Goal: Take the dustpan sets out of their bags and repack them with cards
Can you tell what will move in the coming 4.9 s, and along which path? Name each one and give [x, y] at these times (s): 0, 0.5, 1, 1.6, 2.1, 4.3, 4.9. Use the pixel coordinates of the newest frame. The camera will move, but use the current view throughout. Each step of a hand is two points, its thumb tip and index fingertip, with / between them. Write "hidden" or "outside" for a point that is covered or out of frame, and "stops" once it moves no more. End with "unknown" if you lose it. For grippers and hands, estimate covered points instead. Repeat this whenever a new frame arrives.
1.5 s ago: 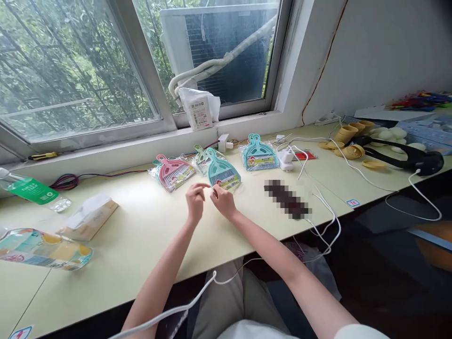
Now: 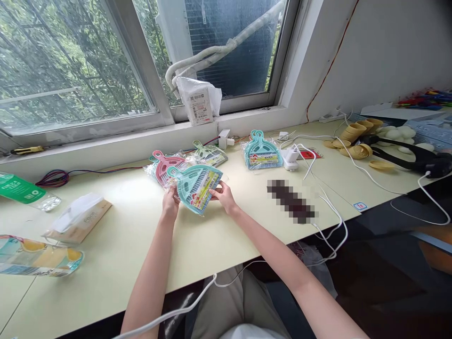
teal dustpan: [196, 186] [188, 200] [202, 182] [199, 187] [199, 196] [191, 206] [194, 204]
small teal brush with blue bristles: [195, 186] [192, 200] [202, 181] [198, 186] [198, 196] [220, 212] [229, 192]
clear plastic bag: [192, 186] [173, 196] [134, 194] [132, 209] stops
colorful yellow label card: [205, 190] [202, 200] [214, 184] [210, 188] [253, 192] stops
left hand: [174, 183]/[177, 183] [171, 185]/[165, 181] [130, 198]/[99, 204] [191, 187]/[187, 181] [186, 188]/[190, 185] [179, 193]/[181, 189] [180, 195]/[183, 194]
right hand: [208, 189]/[212, 185] [205, 198]/[204, 190] [216, 185]/[217, 181] [210, 189]/[212, 186] [216, 183]/[212, 191] outside [236, 182]/[235, 180]

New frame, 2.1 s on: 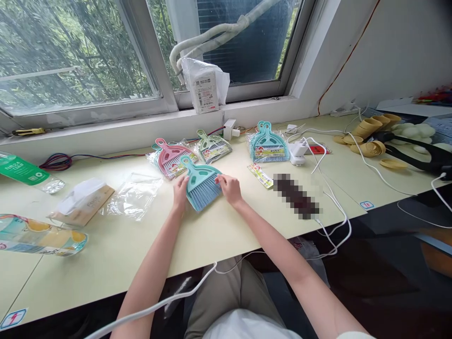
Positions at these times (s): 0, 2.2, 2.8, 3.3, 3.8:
teal dustpan: [202, 186] [193, 196] [196, 194] [196, 195] [203, 195]
small teal brush with blue bristles: [202, 186] [227, 203] [232, 184] [234, 189] [211, 188]
left hand: [189, 177]/[193, 175] [182, 182]/[184, 178] [183, 185]/[185, 183] [184, 184]/[186, 184] [192, 184]/[195, 181]
right hand: [220, 174]/[215, 182] [299, 337]/outside [239, 174]/[238, 172] [230, 170]/[227, 168] [220, 166]/[221, 169]

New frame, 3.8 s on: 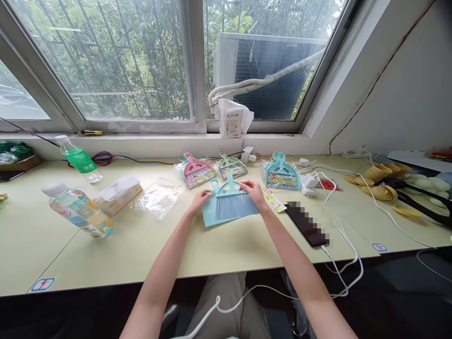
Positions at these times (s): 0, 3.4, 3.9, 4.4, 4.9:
teal dustpan: [220, 206] [228, 212] [228, 215] [227, 214] [228, 199]
small teal brush with blue bristles: [232, 199] [229, 210] [230, 210] [230, 210] [231, 196]
left hand: [214, 194]/[215, 192] [225, 198]/[226, 197] [226, 199]/[228, 197] [227, 198]/[228, 198] [222, 195]/[222, 194]
right hand: [241, 182]/[240, 185] [247, 244]/[233, 231] [230, 197]/[225, 198] [229, 198]/[227, 199] [258, 187]/[255, 185]

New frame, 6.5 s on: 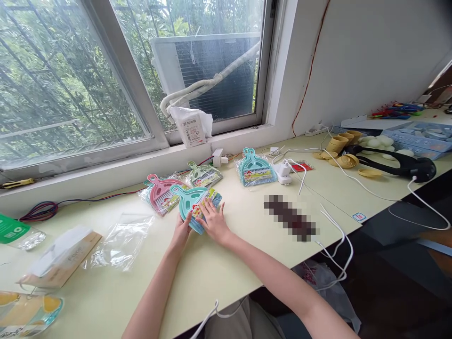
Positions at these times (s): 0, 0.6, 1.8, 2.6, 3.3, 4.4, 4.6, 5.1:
teal dustpan: [196, 205] [191, 203] [204, 198] [208, 196] [204, 205] [200, 200] [200, 202] [199, 205]
small teal brush with blue bristles: [194, 203] [190, 202] [203, 197] [208, 195] [204, 205] [199, 198] [199, 200] [197, 203]
clear plastic bag: [121, 241] [121, 241] [114, 243] [167, 204] [166, 200] [178, 200] [178, 203] [173, 208]
colorful yellow label card: [206, 202] [198, 205] [211, 202] [214, 198] [211, 205] [207, 204] [206, 205] [204, 206]
left hand: [192, 211]/[190, 205] [191, 213]/[184, 202] [141, 232]/[142, 229] [178, 218]/[181, 217] [172, 219]/[175, 206] [196, 216]/[200, 209] [190, 212]/[195, 205] [176, 214]/[165, 204]
right hand: [196, 217]/[198, 203] [205, 206]/[213, 194] [213, 203]/[215, 199] [217, 201]/[219, 196] [212, 207]/[214, 202] [207, 207]/[209, 203] [207, 207]/[209, 203] [205, 210]/[207, 206]

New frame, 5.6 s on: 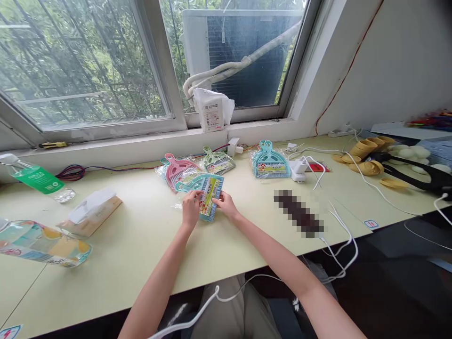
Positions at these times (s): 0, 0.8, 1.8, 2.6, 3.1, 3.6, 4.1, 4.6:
teal dustpan: [204, 194] [205, 194] [204, 199] [211, 186] [214, 183] [208, 184] [206, 187] [213, 190]
small teal brush with blue bristles: [203, 192] [205, 193] [205, 198] [210, 185] [213, 182] [207, 183] [206, 185] [212, 188]
clear plastic bag: [195, 194] [198, 193] [192, 201] [207, 187] [211, 185] [207, 186] [206, 187] [213, 191]
colorful yellow label card: [208, 196] [210, 198] [209, 200] [216, 189] [219, 187] [215, 191] [211, 193] [215, 197]
right hand: [211, 199]/[212, 194] [212, 199]/[212, 193] [211, 202]/[210, 197] [220, 192]/[221, 188] [222, 190]/[223, 188] [220, 187]/[218, 193] [225, 187]/[223, 188] [225, 192]/[224, 184]

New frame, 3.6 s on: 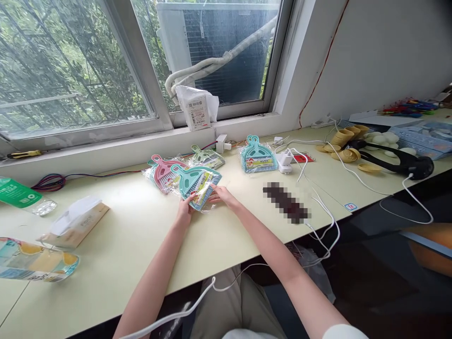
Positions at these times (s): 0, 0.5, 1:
right hand: [210, 185]/[208, 191] [214, 185]/[213, 185] [215, 190]/[214, 182]

